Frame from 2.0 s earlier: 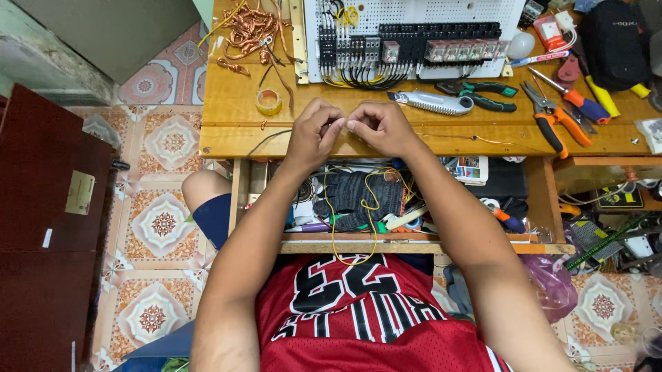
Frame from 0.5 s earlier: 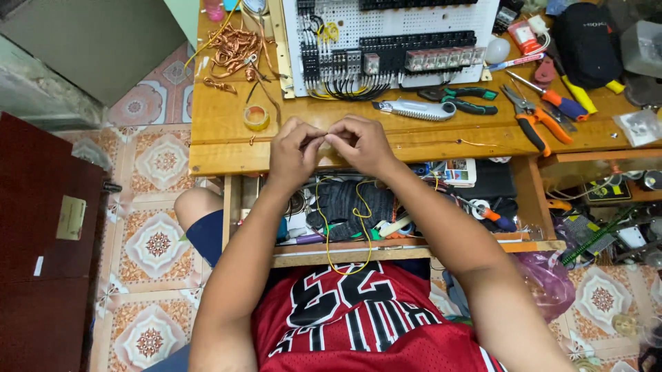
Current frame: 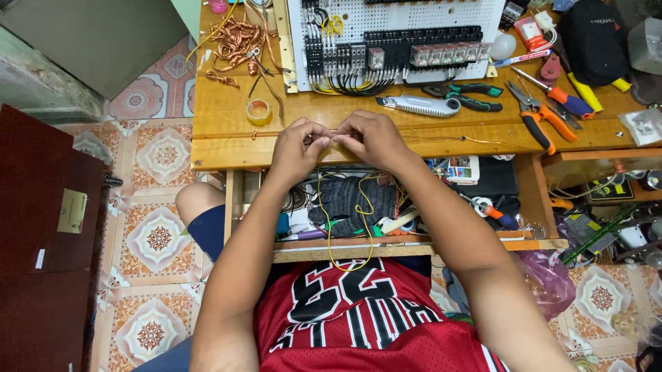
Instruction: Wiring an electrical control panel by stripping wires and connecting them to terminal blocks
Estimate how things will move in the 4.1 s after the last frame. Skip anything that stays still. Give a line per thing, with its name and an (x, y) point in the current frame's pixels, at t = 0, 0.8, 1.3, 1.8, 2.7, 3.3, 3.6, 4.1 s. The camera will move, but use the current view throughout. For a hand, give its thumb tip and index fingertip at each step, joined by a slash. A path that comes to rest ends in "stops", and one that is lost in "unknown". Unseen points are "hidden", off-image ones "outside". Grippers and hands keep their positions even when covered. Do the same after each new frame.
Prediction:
long copper wire with black insulation: (333, 132) (331, 133) (320, 129) (291, 134) (312, 132) (325, 133) (330, 133) (333, 132)
left hand: (328, 140)/(331, 135) (328, 132)/(331, 132) (318, 125)/(321, 124) (284, 113)/(289, 114) (179, 113)/(175, 110) (318, 129)/(315, 128) (317, 130)/(317, 133) (314, 132)/(313, 136)
right hand: (339, 138)/(340, 134) (334, 133)/(333, 133) (326, 127)/(325, 127) (293, 142)/(294, 142) (328, 133)/(325, 129) (335, 134)/(331, 128) (346, 127)/(345, 127) (352, 165)/(349, 149)

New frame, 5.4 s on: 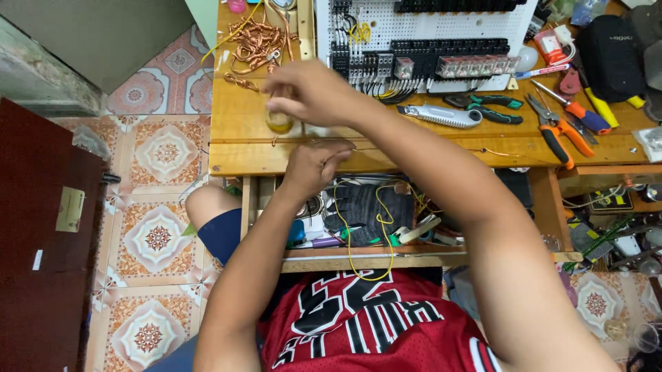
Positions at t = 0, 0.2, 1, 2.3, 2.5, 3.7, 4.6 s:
long copper wire with black insulation: (357, 150) (350, 142) (343, 138) (303, 142) (330, 138) (341, 139) (338, 140)
left hand: (346, 154)/(352, 146) (348, 149)/(353, 145) (336, 133)/(338, 134) (235, 100)/(241, 101) (173, 105)/(176, 100) (334, 139)/(333, 138) (335, 144)/(335, 142)
right hand: (264, 108)/(267, 96) (340, 128)/(336, 111) (350, 141)/(346, 139) (310, 147)/(309, 147) (345, 143)/(344, 143) (350, 145)/(348, 141) (344, 148)/(342, 144)

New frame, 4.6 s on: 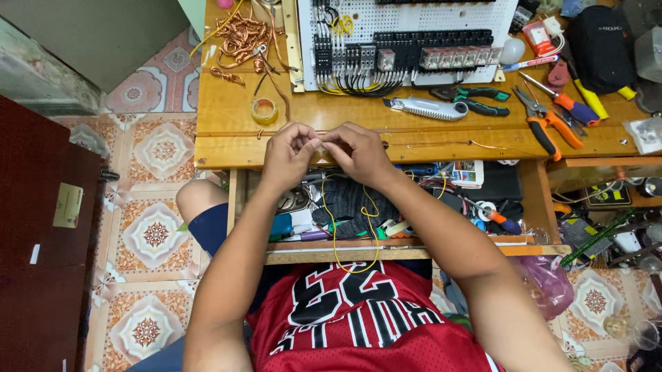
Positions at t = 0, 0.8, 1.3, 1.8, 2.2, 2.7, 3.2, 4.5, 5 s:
long copper wire with black insulation: (321, 136) (319, 133) (318, 136) (309, 133) (302, 130) (307, 131) (309, 137) (302, 131) (300, 125)
strip of black insulation: hidden hidden hidden hidden hidden (300, 130) (298, 170) (295, 143) (294, 138)
left hand: (319, 140)/(318, 138) (311, 129)/(314, 129) (315, 136)/(317, 135) (303, 125)/(306, 123) (294, 121)/(297, 119) (292, 120)/(294, 119) (307, 132)/(308, 129) (272, 114)/(277, 115) (272, 111)/(277, 114)
right hand: (326, 144)/(324, 140) (324, 139)/(322, 137) (322, 140)/(320, 137) (312, 132)/(309, 130) (306, 126)/(301, 125) (309, 129)/(311, 129) (311, 135)/(311, 136) (300, 124)/(288, 122) (302, 122)/(300, 121)

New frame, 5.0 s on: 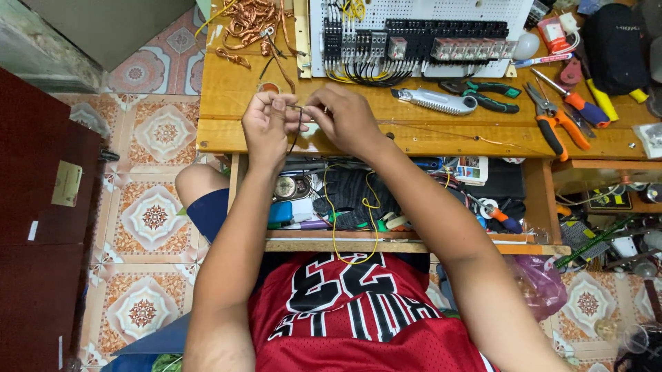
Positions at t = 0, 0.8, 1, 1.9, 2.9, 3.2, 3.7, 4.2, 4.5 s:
long copper wire with black insulation: (306, 111) (307, 118) (305, 118) (302, 110) (272, 109) (257, 108) (238, 113) (229, 105) (230, 106)
strip of black insulation: (299, 124) (302, 103) (298, 104) (273, 107) (223, 97) (198, 97) (167, 102) (87, 150) (177, 116)
left hand: (278, 95)/(283, 98) (304, 109)/(301, 107) (301, 108)/(299, 108) (256, 93)/(258, 94) (173, 90)/(175, 88) (149, 92)/(149, 92) (103, 98)/(105, 98) (77, 151)/(74, 142) (157, 108)/(147, 89)
right hand: (309, 107)/(306, 106) (307, 113)/(311, 113) (309, 116)/(311, 117) (307, 114)/(310, 114) (274, 112)/(275, 109) (254, 109)/(258, 111) (237, 115)/(241, 116) (226, 107)/(232, 112) (226, 106)/(230, 111)

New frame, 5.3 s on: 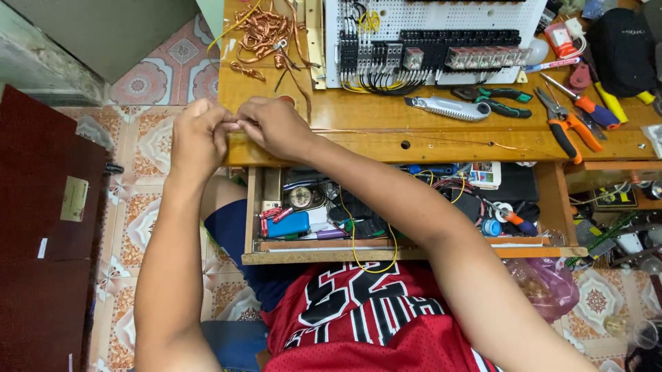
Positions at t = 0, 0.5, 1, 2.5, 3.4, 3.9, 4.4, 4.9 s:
long copper wire with black insulation: (236, 123) (226, 124) (211, 128) (327, 146) (336, 167) (329, 176) (336, 174) (331, 177)
left hand: (235, 121)/(235, 124) (228, 120)/(223, 129) (207, 126)/(206, 135) (224, 139)/(221, 134) (240, 174)/(245, 177) (238, 187)/(244, 187) stops
right hand: (242, 124)/(241, 123) (232, 124)/(232, 126) (213, 128)/(214, 132) (134, 170)/(125, 160) (521, 156)/(523, 145) (470, 138)/(475, 136) (534, 136)/(539, 135) (477, 156)/(481, 155)

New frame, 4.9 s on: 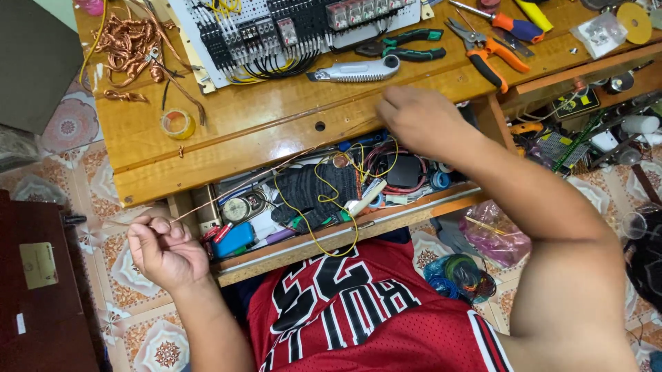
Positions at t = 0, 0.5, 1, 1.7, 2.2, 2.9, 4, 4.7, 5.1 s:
long copper wire with black insulation: (248, 183) (214, 173) (251, 92) (326, 113) (310, 124) (315, 123) (314, 127) (312, 130) (293, 120)
left hand: (137, 226)/(148, 223) (106, 207)/(120, 204) (162, 137)/(172, 130) (271, 114)/(254, 88) (304, 135)/(308, 130) (313, 147)/(317, 134) (303, 140)/(315, 137) (301, 137)/(311, 134) (255, 111)/(255, 96)
right hand: (390, 117)/(395, 115) (462, 66)/(471, 59) (406, 69)/(404, 41) (315, 117)/(319, 119) (310, 120)/(312, 119) (319, 98)/(319, 93) (317, 116)/(317, 113) (316, 128)/(314, 126) (302, 144)/(294, 141)

